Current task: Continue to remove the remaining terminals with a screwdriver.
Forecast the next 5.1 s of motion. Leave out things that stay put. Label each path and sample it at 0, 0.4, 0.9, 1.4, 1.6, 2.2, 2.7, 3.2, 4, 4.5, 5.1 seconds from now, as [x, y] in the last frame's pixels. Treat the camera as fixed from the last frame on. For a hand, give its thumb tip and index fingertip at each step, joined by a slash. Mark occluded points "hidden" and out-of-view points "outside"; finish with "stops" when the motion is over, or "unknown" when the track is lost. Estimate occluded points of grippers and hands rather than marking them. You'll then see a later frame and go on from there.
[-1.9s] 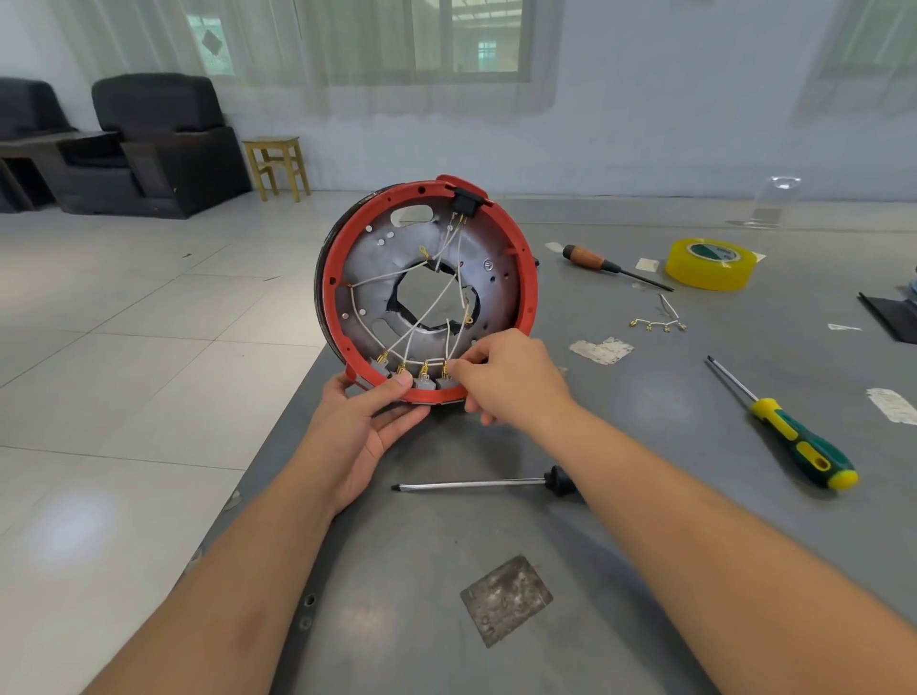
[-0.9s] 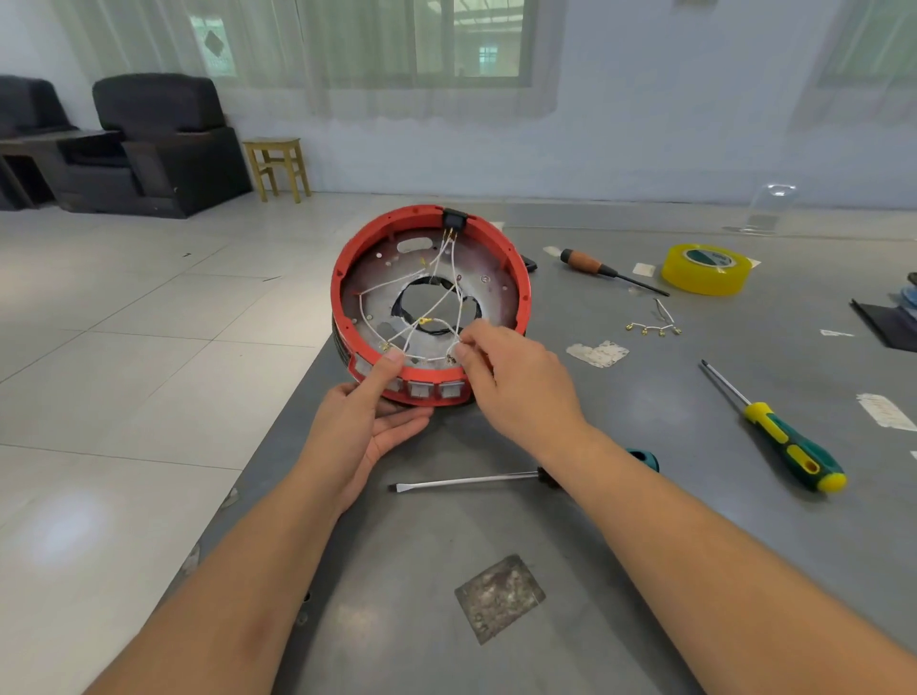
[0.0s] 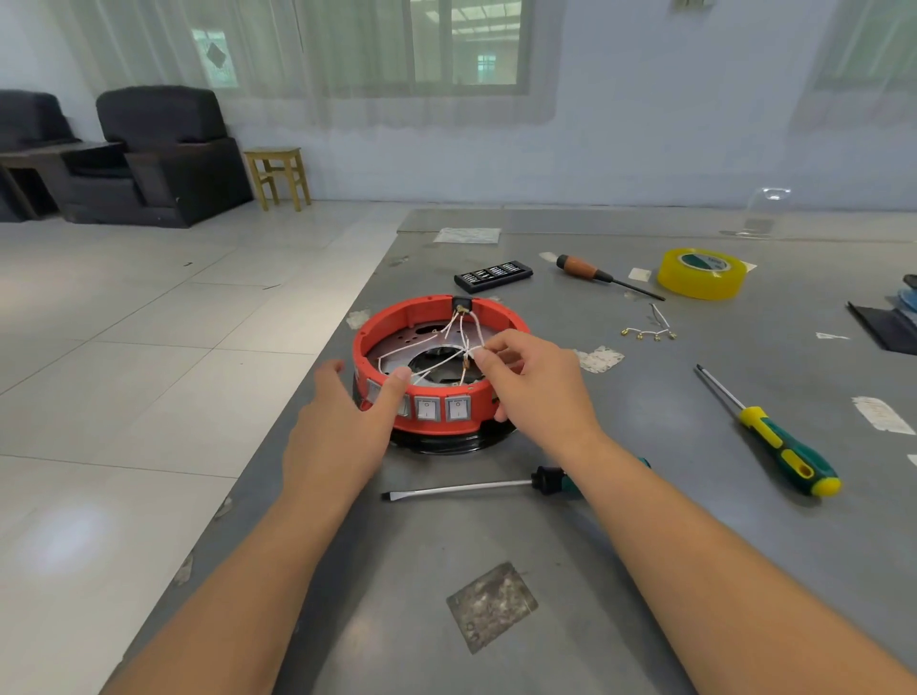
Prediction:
red round cooker base: [440, 370] [443, 364] [443, 364] [443, 364] [443, 364] [443, 364] [443, 365] [443, 336] [455, 313] [445, 310] [436, 307]
short bent white wire: [466, 361] [597, 298] [633, 290] [630, 299] [631, 296] [634, 304] stops
left hand: [403, 366]/[345, 361] [470, 395]/[464, 381] [475, 397]/[470, 381] [475, 398]/[470, 384] [476, 397]/[470, 384] [438, 378]/[435, 351] [385, 363]/[369, 378] [390, 360]/[366, 348] [420, 378]/[395, 369] [419, 382]/[389, 372] [414, 382]/[385, 370]
right hand: [480, 349]/[478, 361] [592, 316]/[587, 329] [638, 307]/[647, 308] [641, 316]/[651, 310] [637, 316]/[651, 311] [516, 346]/[509, 329] [507, 347]/[511, 368] [517, 354]/[508, 354] [545, 343]/[529, 303] [535, 346]/[535, 337] [525, 486]/[542, 474]

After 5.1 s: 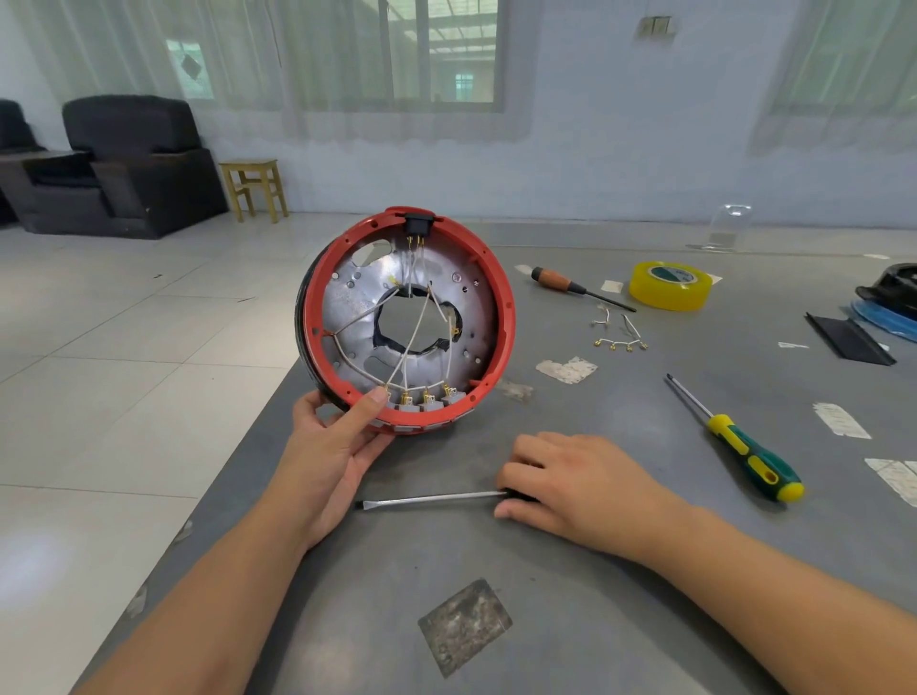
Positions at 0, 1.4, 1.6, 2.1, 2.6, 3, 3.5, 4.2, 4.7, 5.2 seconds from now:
red round cooker base: [407, 318] [424, 317] [427, 318] [413, 314] [411, 312] [404, 311] [400, 310] [396, 310] [399, 312] [414, 316]
teal flathead screwdriver: [494, 494] [535, 431] [533, 432] [524, 440] [521, 447] [516, 451] [510, 460] [513, 467] [491, 505] [502, 502]
left hand: [383, 394]/[354, 383] [392, 414]/[353, 369] [394, 416]/[354, 368] [391, 409]/[352, 374] [388, 406]/[350, 377] [385, 402]/[347, 378] [385, 402]/[346, 381] [380, 393]/[344, 378] [382, 394]/[348, 381] [387, 395]/[358, 383]
right hand: [497, 498]/[515, 485] [547, 427]/[544, 437] [545, 427]/[547, 440] [537, 440]/[545, 451] [532, 452]/[540, 461] [524, 462]/[544, 468] [524, 475]/[540, 486] [526, 467]/[526, 476] [495, 507]/[503, 498] [449, 393]/[443, 389]

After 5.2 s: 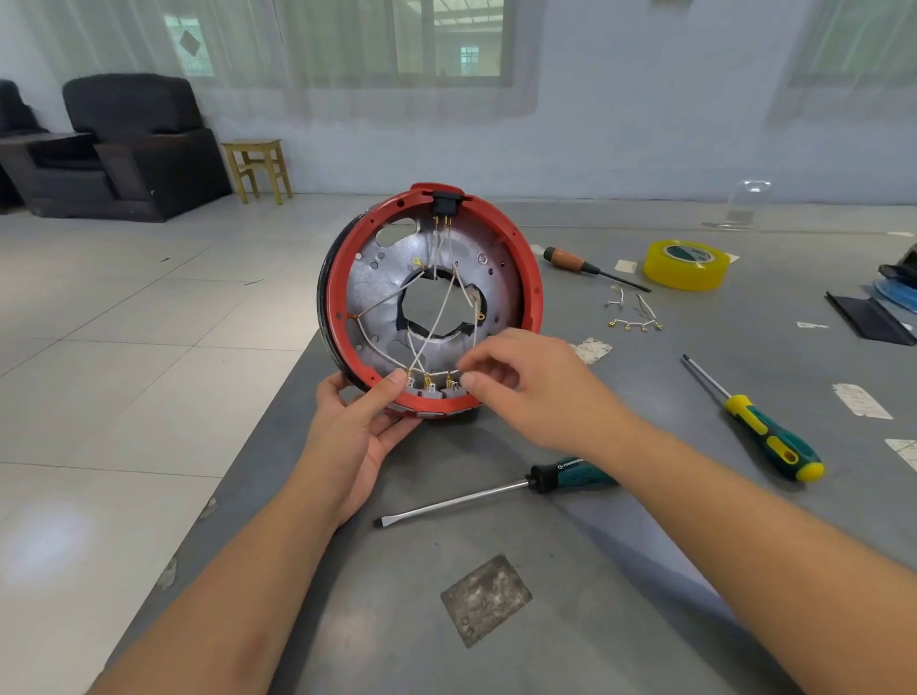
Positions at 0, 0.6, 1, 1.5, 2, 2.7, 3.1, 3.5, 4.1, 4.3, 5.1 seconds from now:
red round cooker base: [430, 299] [443, 299] [438, 300] [435, 301] [423, 305] [408, 356] [420, 354] [420, 354] [420, 354] [420, 354] [432, 334]
short white wire: [414, 351] [422, 346] [420, 346] [431, 340] [448, 336] [571, 327] [589, 295] [582, 288] hidden hidden [588, 299]
left hand: [406, 379]/[375, 367] [414, 361]/[380, 354] [433, 395]/[415, 362] [429, 416]/[406, 382] [427, 412]/[400, 377] [428, 398]/[403, 378] [436, 394]/[420, 374] [412, 385]/[437, 368] [415, 385]/[433, 362] [412, 381]/[422, 357] [397, 363]/[349, 320]
right hand: [468, 377]/[462, 372] [433, 364]/[436, 371] [433, 364]/[434, 372] [442, 352]/[445, 368] [458, 351]/[469, 359] [588, 334]/[581, 341] [603, 305]/[601, 310] [602, 292]/[602, 292] [572, 296]/[572, 300] [531, 299]/[539, 314] [500, 343]/[498, 359]

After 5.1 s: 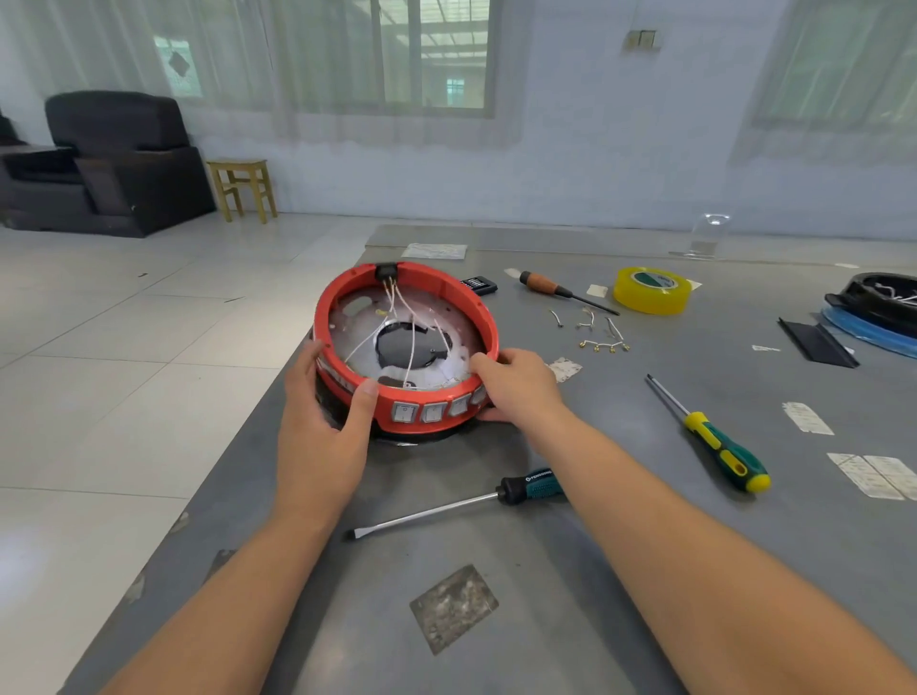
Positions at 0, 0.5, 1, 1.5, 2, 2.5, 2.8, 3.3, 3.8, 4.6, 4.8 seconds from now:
red round cooker base: [407, 351] [417, 319] [407, 318] [409, 317] [417, 318] [423, 318] [427, 320] [424, 320] [413, 316] [404, 315] [412, 315]
teal flathead screwdriver: [491, 496] [491, 496] [491, 496] [488, 491] [536, 433] [531, 428] [532, 432] [529, 441] [520, 446] [508, 450] [518, 450]
left hand: [372, 379]/[326, 337] [380, 390]/[367, 373] [376, 396]/[345, 382] [375, 395]/[344, 380] [379, 403]/[346, 372] [383, 404]/[351, 367] [387, 407]/[348, 367] [390, 410]/[352, 369] [384, 405]/[353, 373] stops
right hand: [472, 361]/[471, 376] [488, 369]/[499, 344] [486, 416]/[496, 410] [493, 495]/[495, 479] [536, 440]/[532, 426] [542, 424]/[537, 434] [538, 421]/[548, 443] [535, 436]/[554, 461] [528, 440]/[542, 463] [516, 448]/[534, 468] [527, 445]/[538, 466]

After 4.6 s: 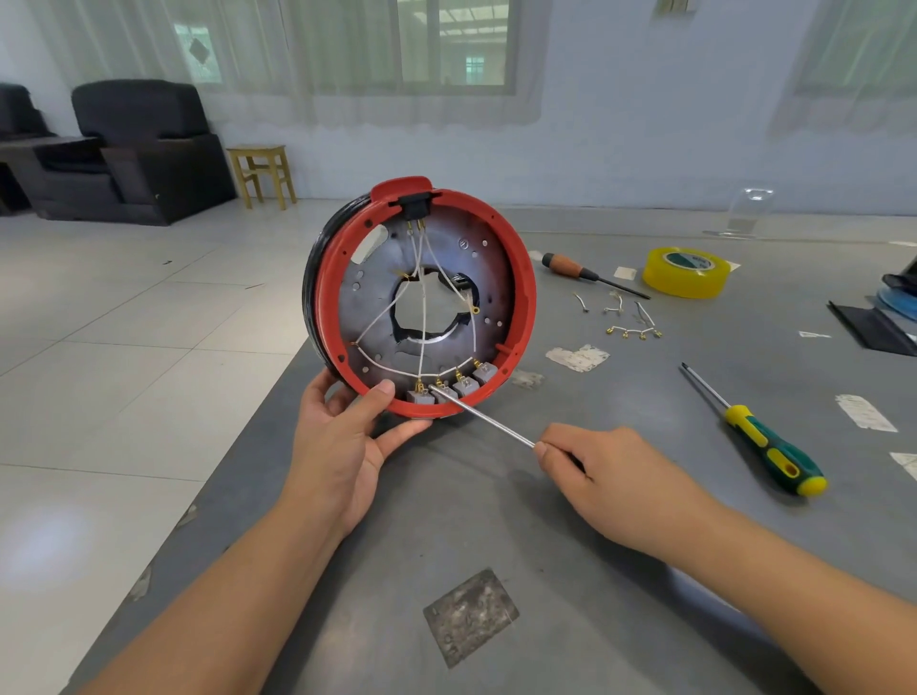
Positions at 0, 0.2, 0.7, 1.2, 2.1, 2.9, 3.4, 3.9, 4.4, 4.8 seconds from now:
teal flathead screwdriver: [532, 444] [543, 444] [543, 448] [534, 447] [535, 445] [537, 480] [536, 515] stops
left hand: [393, 393]/[364, 365] [394, 393]/[366, 359] [394, 395]/[374, 361] [388, 392]/[372, 365] [390, 392]/[376, 366] [380, 386]/[371, 367] [383, 388]/[368, 366] [395, 389]/[367, 369] [399, 389]/[363, 367] [393, 374]/[367, 372]
right hand: [541, 443]/[560, 465] [553, 440]/[565, 462] [551, 444]/[557, 462] [543, 448]/[563, 460] [546, 440]/[555, 462] [543, 501]/[543, 478] [535, 534]/[528, 498] [455, 378]/[460, 371] [443, 349]/[450, 366] [450, 371]/[462, 384]

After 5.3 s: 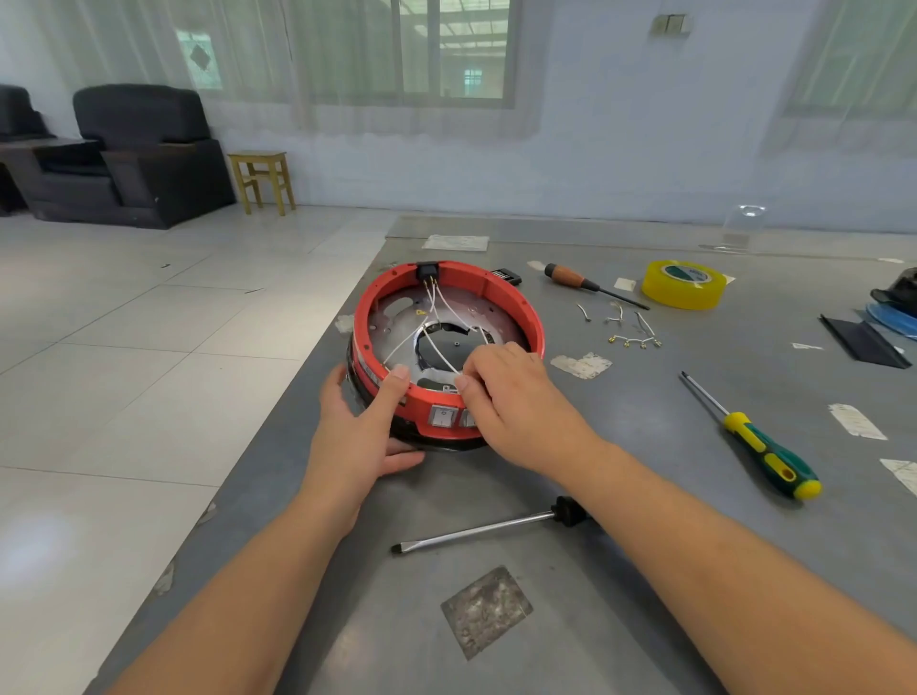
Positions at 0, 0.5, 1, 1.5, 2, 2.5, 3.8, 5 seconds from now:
red round cooker base: [446, 351] [448, 381] [448, 380] [448, 380] [448, 380] [448, 380] [448, 380] [450, 340]
long white wire: [437, 351] [441, 371] [429, 343] [402, 354] [406, 350] [554, 303] [563, 307] [563, 307]
left hand: [402, 366]/[349, 357] [402, 381]/[371, 413] [425, 369]/[433, 362] [409, 352]/[422, 368] [416, 351]/[429, 368] [489, 408]/[479, 391] [481, 403]/[471, 384] [402, 372]/[354, 313]
right hand: [465, 378]/[475, 391] [462, 381]/[476, 397] [477, 356]/[484, 372] [471, 389]/[475, 388] [467, 387]/[467, 392] [579, 338]/[584, 350] [554, 331]/[561, 336] [525, 368]/[522, 372]

